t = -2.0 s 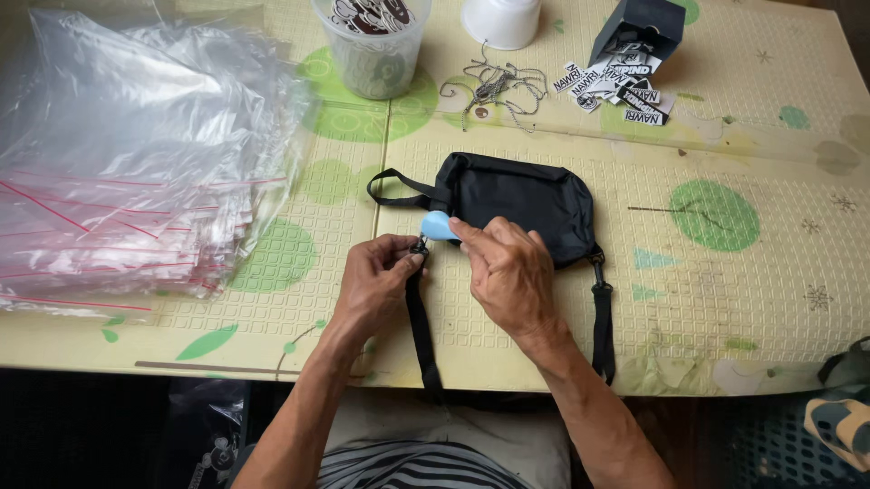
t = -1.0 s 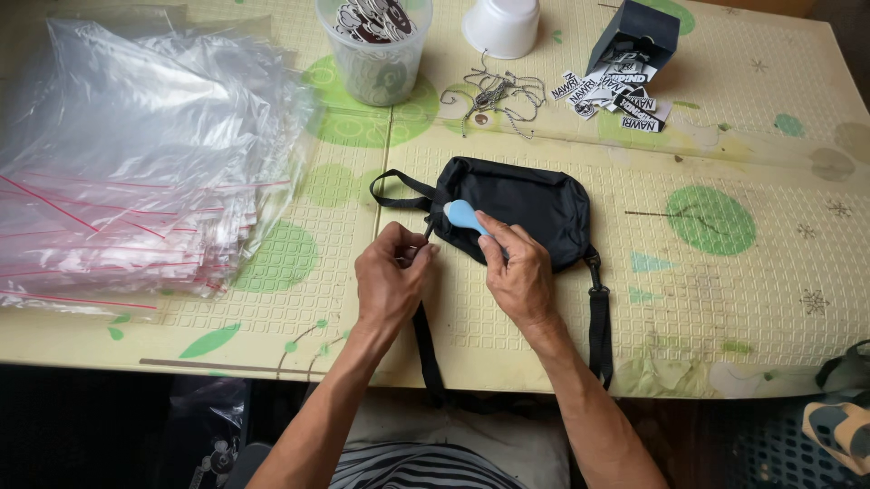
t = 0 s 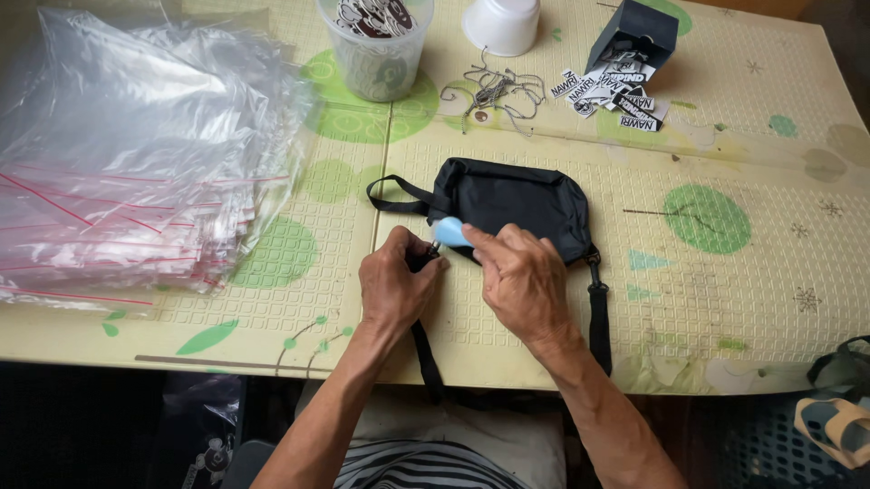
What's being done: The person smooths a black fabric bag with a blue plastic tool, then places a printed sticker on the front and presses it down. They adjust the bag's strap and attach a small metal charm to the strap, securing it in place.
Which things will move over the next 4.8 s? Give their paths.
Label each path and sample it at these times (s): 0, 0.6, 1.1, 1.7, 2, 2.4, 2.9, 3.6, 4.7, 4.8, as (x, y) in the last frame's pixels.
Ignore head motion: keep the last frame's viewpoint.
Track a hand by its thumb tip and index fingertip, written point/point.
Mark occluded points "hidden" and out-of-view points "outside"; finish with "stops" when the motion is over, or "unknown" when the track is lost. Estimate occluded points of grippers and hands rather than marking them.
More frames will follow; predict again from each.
light blue plastic brush: (466, 239) (455, 259) (455, 253) (471, 260) (614, 268) (647, 277) (622, 267) (635, 265) (664, 304) (663, 301)
left hand: (444, 263)/(421, 253) (445, 265)/(400, 229) (402, 249)/(412, 229) (394, 246)/(403, 228) (408, 246)/(409, 213) (588, 266)/(601, 251) (575, 264)/(598, 247) (578, 265)/(601, 246) (593, 292)/(589, 278) (605, 289)/(596, 258)
right hand: (480, 254)/(463, 231) (467, 271)/(450, 254) (468, 267)/(450, 243) (481, 278)/(466, 253) (620, 287)/(616, 258) (648, 292)/(652, 263) (631, 278)/(616, 261) (647, 273)/(628, 256) (666, 329)/(676, 301) (664, 323)/(674, 296)

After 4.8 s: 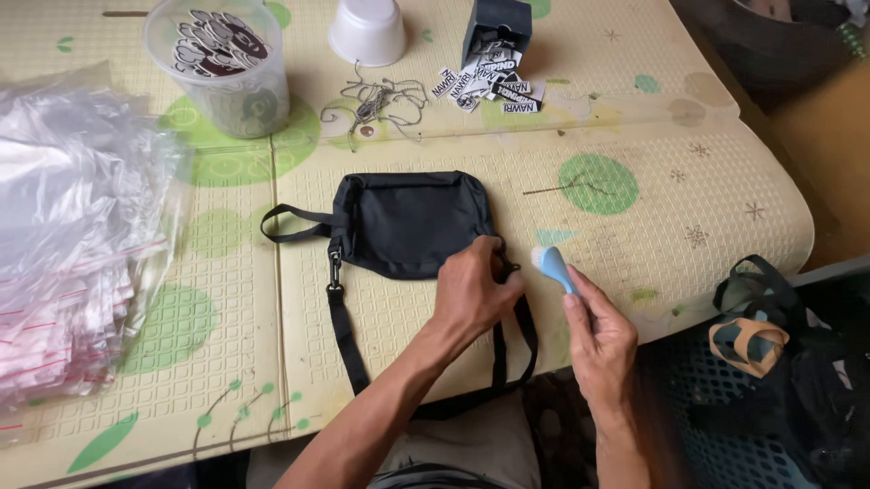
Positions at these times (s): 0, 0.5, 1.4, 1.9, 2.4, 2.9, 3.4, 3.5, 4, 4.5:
light blue plastic brush: (563, 277) (508, 267) (536, 273) (470, 300) (502, 279) (504, 270) (487, 284) (465, 281) (468, 274) (494, 281)
left hand: (512, 277)/(500, 248) (454, 281)/(458, 273) (454, 278)/(454, 271) (456, 259)/(453, 269) (451, 255)/(453, 259) (452, 264)/(463, 260) (440, 265)/(455, 254) (438, 270)/(455, 255) (436, 273)/(456, 255) (447, 271)/(453, 260)
right hand: (568, 299)/(571, 270) (515, 282)/(507, 254) (537, 291)/(539, 263) (473, 330)/(480, 293) (507, 306)/(512, 272) (515, 289)/(502, 259) (503, 312)/(489, 279) (480, 308)/(462, 277) (486, 295)/(469, 265) (506, 306)/(496, 274)

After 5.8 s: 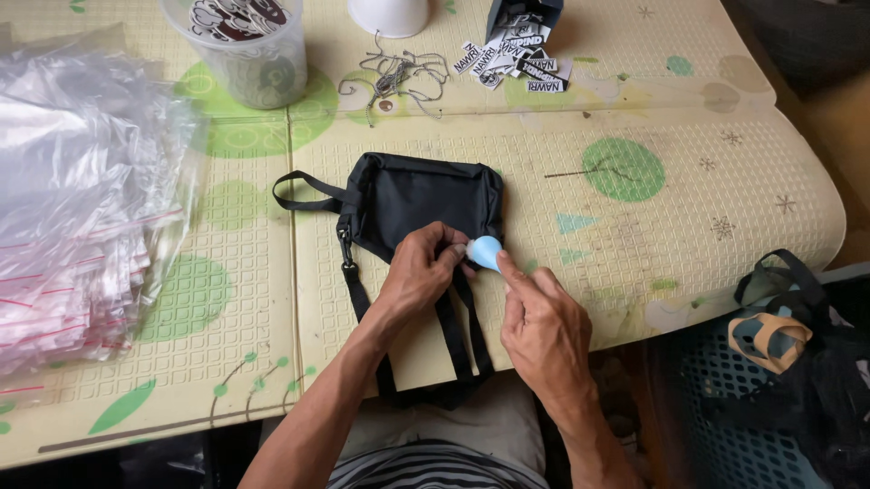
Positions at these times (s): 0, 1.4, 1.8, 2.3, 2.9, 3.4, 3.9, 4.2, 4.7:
black fabric bag with strap: (423, 206) (424, 206) (424, 205) (432, 216) (435, 212) (431, 214) (541, 181) (479, 213) (446, 215)
light blue plastic brush: (496, 262) (546, 248) (523, 251) (545, 259) (520, 189) (571, 206) (589, 238) (596, 205) (513, 178)
left hand: (461, 251)/(469, 248) (453, 245)/(474, 236) (451, 246)/(477, 236) (538, 310)/(532, 291) (501, 285)/(489, 246) (510, 247)/(491, 235) (565, 213)/(549, 214) (404, 212)/(379, 224) (374, 246)/(368, 229)
right hand: (514, 289)/(497, 257) (554, 275)/(551, 241) (536, 272)/(518, 244) (560, 280)/(551, 244) (534, 204)/(517, 184) (580, 226)/(565, 200) (587, 239)/(577, 245) (593, 220)/(585, 227) (522, 199)/(515, 179)

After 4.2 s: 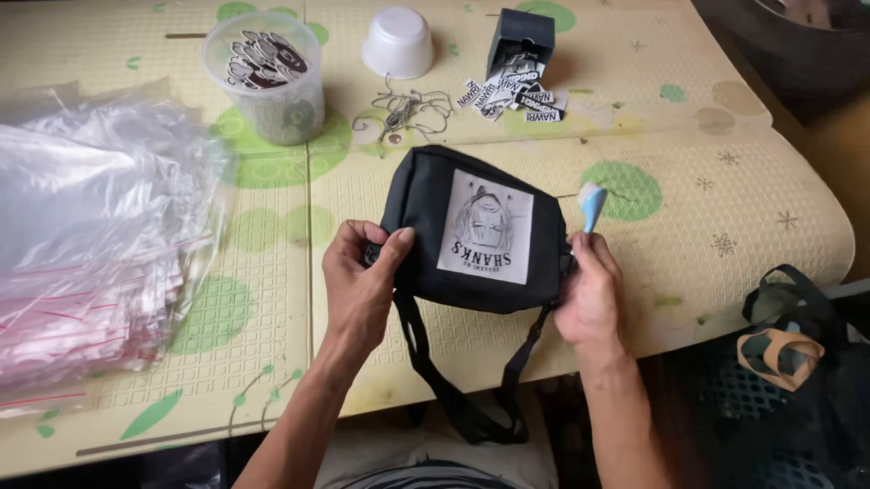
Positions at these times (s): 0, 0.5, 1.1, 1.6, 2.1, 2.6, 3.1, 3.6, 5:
black fabric bag with strap: (476, 231) (447, 234) (443, 236) (446, 234) (451, 235) (450, 234) stops
light blue plastic brush: (590, 223) (508, 199) (406, 223) (402, 203) (547, 190) (523, 191) (504, 194) (474, 256) (428, 264)
left hand: (406, 230)/(383, 242) (381, 264)/(376, 248) (401, 272)/(382, 250) (410, 280)/(390, 247) (416, 278)/(391, 247) (416, 276)/(391, 245) (414, 276)/(388, 246) (413, 278)/(388, 246) (417, 289)/(382, 240)
right hand: (587, 237)/(581, 244) (516, 218)/(510, 200) (415, 228)/(394, 212) (415, 211)/(394, 192) (556, 202)/(539, 181) (526, 238)/(503, 228) (514, 209)/(497, 196) (487, 263)/(467, 256) (443, 261)/(422, 259)

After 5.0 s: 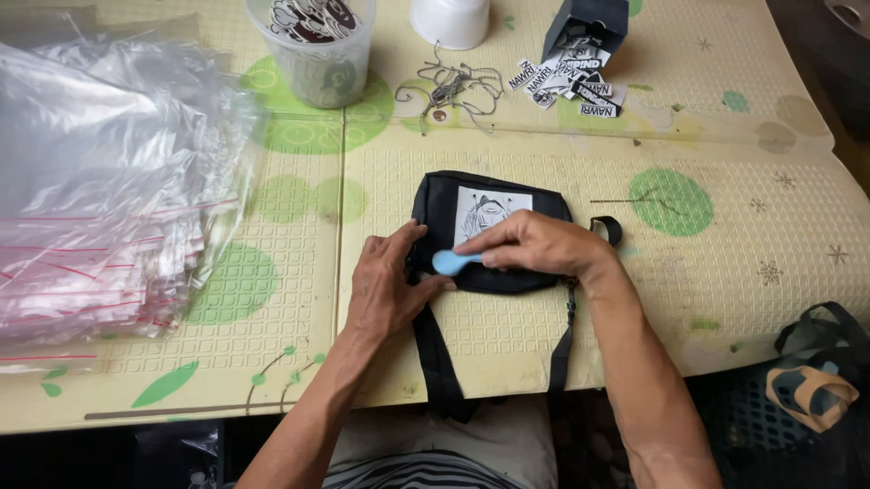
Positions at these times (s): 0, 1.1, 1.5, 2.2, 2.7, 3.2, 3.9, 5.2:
light blue plastic brush: (469, 259) (481, 213) (487, 179) (612, 303) (584, 252) (619, 313) (620, 314) (580, 282)
left hand: (452, 284)/(422, 228) (448, 247)/(424, 228) (453, 237)/(421, 229) (454, 236)/(418, 229) (452, 241)/(418, 220) (452, 242)/(421, 216) (557, 246)/(561, 230) (534, 215)/(535, 205)
right hand: (487, 259)/(463, 253) (488, 230)/(468, 200) (498, 193)/(479, 176) (629, 318)/(603, 293) (589, 269)/(576, 247) (630, 326)/(606, 296) (621, 327)/(618, 295) (587, 295)/(576, 269)

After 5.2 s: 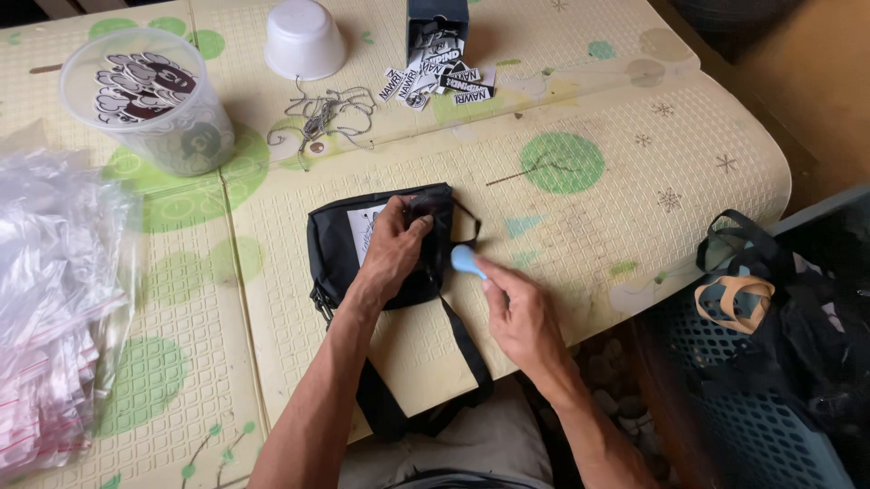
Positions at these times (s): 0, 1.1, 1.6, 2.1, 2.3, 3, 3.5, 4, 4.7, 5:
light blue plastic brush: (478, 270) (470, 239) (479, 241) (480, 231) (475, 249) (468, 240) (441, 293) (488, 286) (548, 210) (542, 223)
left hand: (427, 218)/(427, 207) (422, 216)/(433, 216) (408, 215)/(421, 213) (401, 212)/(411, 214) (401, 211)/(411, 213) (411, 211)/(419, 216) (453, 198)/(451, 251) (446, 207)/(453, 241) (360, 295)/(350, 294) (364, 276)/(360, 281)
right hand: (488, 281)/(472, 260) (494, 255)/(465, 236) (490, 257)/(462, 243) (491, 248)/(475, 225) (491, 261)/(468, 242) (489, 263)/(469, 236) (461, 313)/(441, 298) (510, 307)/(493, 279) (550, 226)/(549, 214) (448, 297)/(445, 283)

